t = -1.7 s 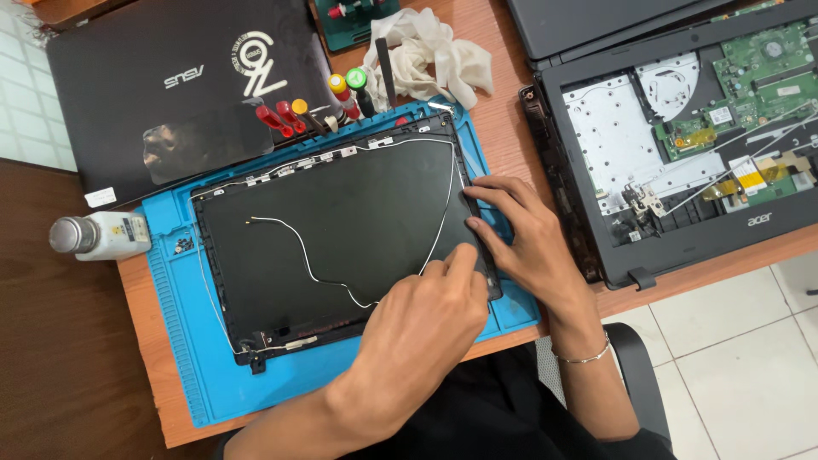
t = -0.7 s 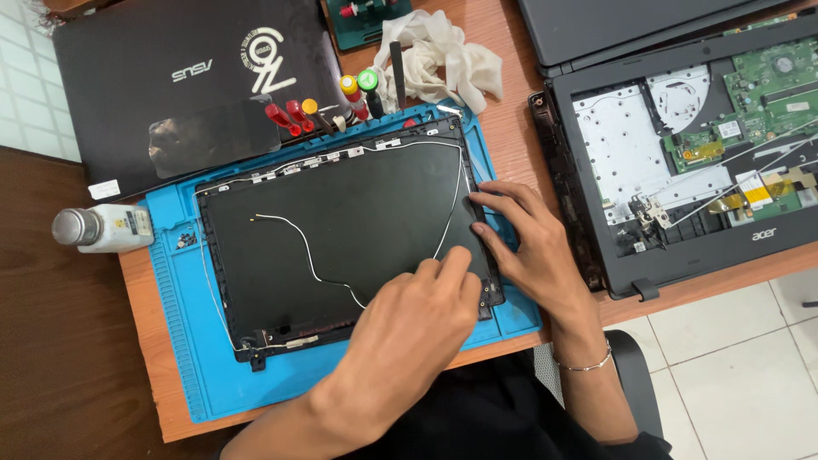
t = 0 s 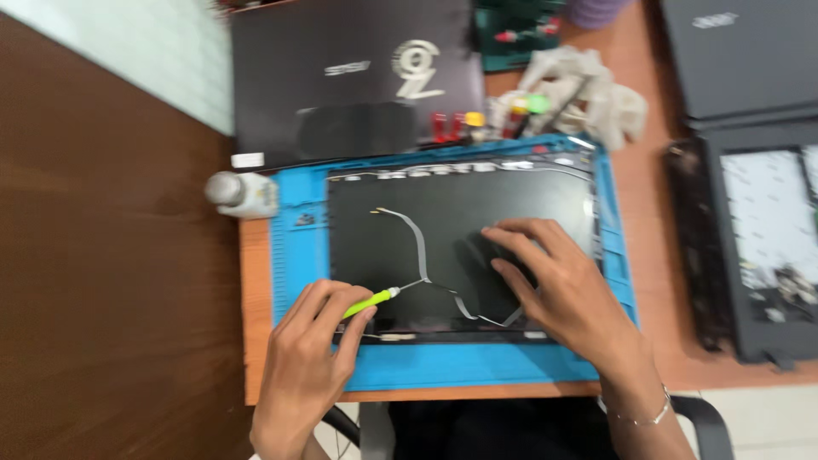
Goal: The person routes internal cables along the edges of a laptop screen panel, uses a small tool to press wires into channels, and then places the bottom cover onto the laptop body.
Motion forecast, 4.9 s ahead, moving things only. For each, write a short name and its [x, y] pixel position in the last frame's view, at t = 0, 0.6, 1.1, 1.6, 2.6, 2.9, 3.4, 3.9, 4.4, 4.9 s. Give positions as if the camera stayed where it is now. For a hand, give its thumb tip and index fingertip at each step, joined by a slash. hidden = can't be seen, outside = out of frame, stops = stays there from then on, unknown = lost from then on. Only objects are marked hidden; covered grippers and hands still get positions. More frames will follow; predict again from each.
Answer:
lime green precision screwdriver: [376, 299] [268, 261] [261, 261] [246, 296] [261, 342] [263, 343] [269, 341] hidden hidden hidden
left hand: [368, 309]/[364, 293] [264, 274]/[262, 255] [259, 274]/[258, 255] [241, 308]/[236, 294] [255, 344]/[254, 347] [259, 345]/[257, 347] [264, 346]/[260, 348] [279, 350]/[281, 343] [292, 341]/[289, 342] [290, 349]/[292, 342]
right hand: [497, 268]/[489, 230] [324, 261]/[304, 209] [315, 252]/[298, 216] [321, 258]/[298, 231] [325, 333]/[328, 320] [335, 338]/[334, 324] [348, 340]/[339, 332] [338, 339]/[338, 330] [340, 342]/[336, 333] [344, 342]/[339, 334]

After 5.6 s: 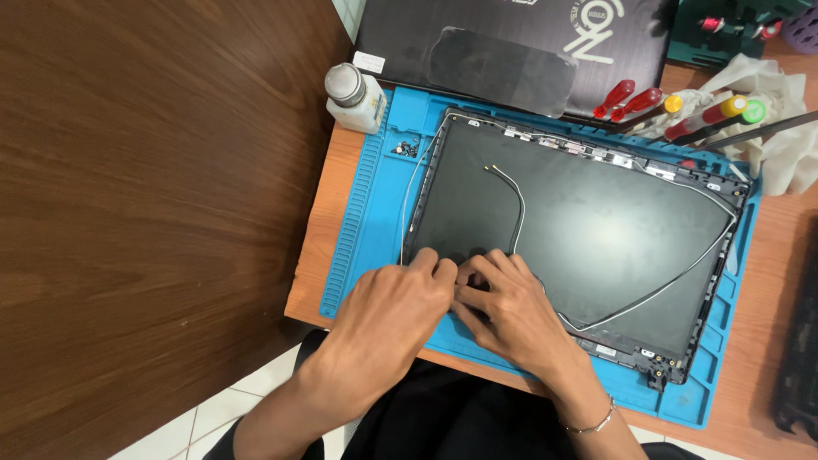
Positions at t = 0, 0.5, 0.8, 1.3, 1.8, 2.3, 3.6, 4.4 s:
left hand: [418, 303]/[426, 294] [425, 293]/[429, 294] [419, 305]/[435, 290] [416, 290]/[427, 282] [407, 313]/[429, 288] [422, 290]/[427, 285] [404, 300]/[403, 299] [408, 307]/[400, 311]

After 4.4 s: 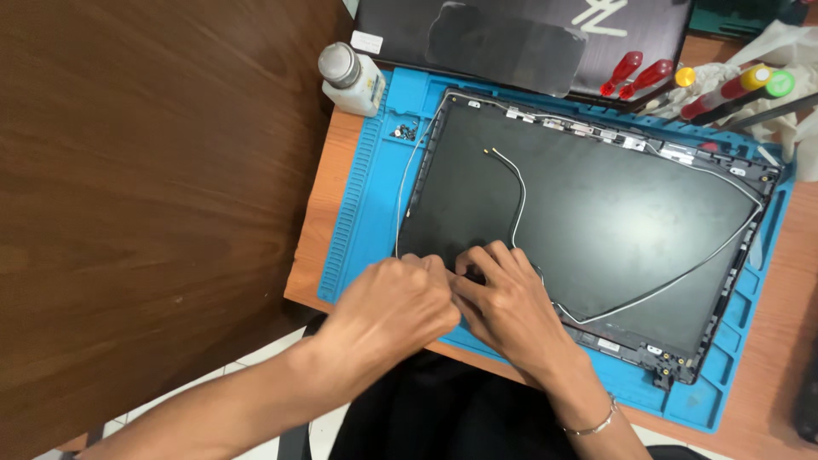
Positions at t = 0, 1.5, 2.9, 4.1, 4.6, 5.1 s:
left hand: [407, 300]/[399, 304] [418, 286]/[420, 285] [434, 127]/[445, 99] [470, 92]/[464, 98] [499, 99]/[493, 98] [492, 100]/[490, 101]
right hand: [455, 299]/[449, 284] [451, 300]/[453, 289] [509, 213]/[524, 174] [504, 156]/[506, 122] stops

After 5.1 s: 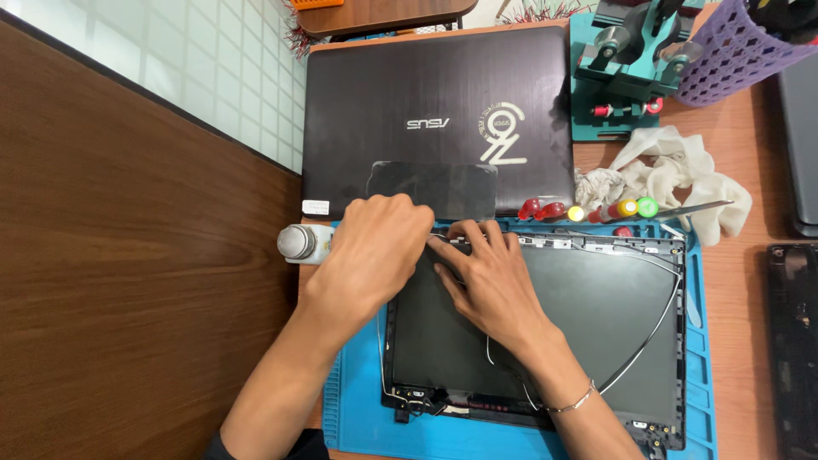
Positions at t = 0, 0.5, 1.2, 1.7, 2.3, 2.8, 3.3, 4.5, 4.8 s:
left hand: [412, 233]/[410, 234] [409, 238]/[399, 232] [614, 291]/[616, 286] [667, 272]/[675, 265] [681, 284]/[686, 267] [680, 298]/[710, 277] [679, 292]/[683, 283] [664, 283]/[660, 285] [685, 285]/[677, 279]
right hand: [439, 271]/[431, 239] [443, 273]/[438, 237] [669, 298]/[687, 264] [666, 298]/[696, 253] [656, 298]/[685, 261] [669, 303]/[683, 267] [675, 303]/[687, 265] [678, 295]/[685, 261] [700, 285]/[690, 258]

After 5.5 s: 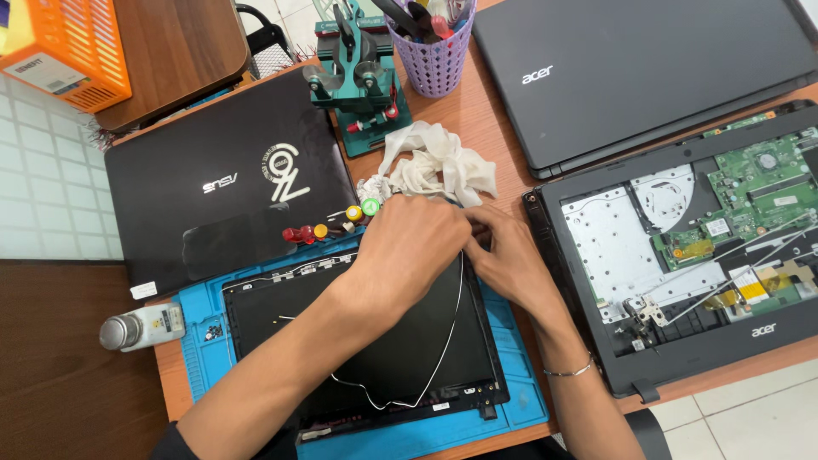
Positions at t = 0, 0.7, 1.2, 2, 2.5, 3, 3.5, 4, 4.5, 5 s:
lime green precision screwdriver: hidden hidden hidden hidden hidden hidden [230, 333] [170, 380] [180, 376] [154, 356]
left hand: [428, 245]/[434, 237] [444, 233]/[442, 234] [431, 233]/[431, 226] [425, 243]/[437, 221] [415, 245]/[420, 228] [394, 256]/[402, 238] [212, 354]/[212, 332] [162, 398]/[163, 389] [173, 392]/[176, 385] [143, 370]/[150, 358]
right hand: [463, 234]/[457, 220] [462, 234]/[459, 217] [461, 234]/[458, 217] [461, 232]/[464, 218] [466, 232]/[461, 224] [462, 230]/[456, 224] [351, 303]/[352, 281] [249, 357]/[226, 325] [242, 357]/[219, 331] [243, 335]/[233, 313]

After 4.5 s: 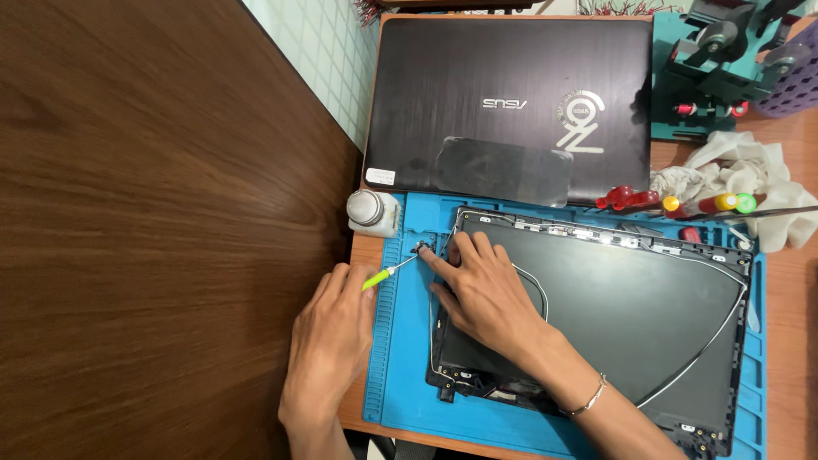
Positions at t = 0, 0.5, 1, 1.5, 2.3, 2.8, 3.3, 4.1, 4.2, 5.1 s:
lime green precision screwdriver: [381, 276] [391, 250] [457, 212] [466, 206] hidden hidden hidden hidden hidden hidden
left hand: [372, 290]/[371, 282] [380, 259]/[381, 248] [456, 217]/[446, 218] [462, 210]/[452, 213] [460, 209]/[467, 207] [459, 205]/[462, 208] [480, 208]/[482, 205] [481, 200]/[482, 202] [478, 200]/[480, 200] [470, 214]/[477, 208]
right hand: [437, 289]/[425, 250] [463, 273]/[461, 244] [500, 240]/[503, 217] [503, 240]/[506, 214] [503, 244]/[512, 208] [489, 252]/[516, 210] stops

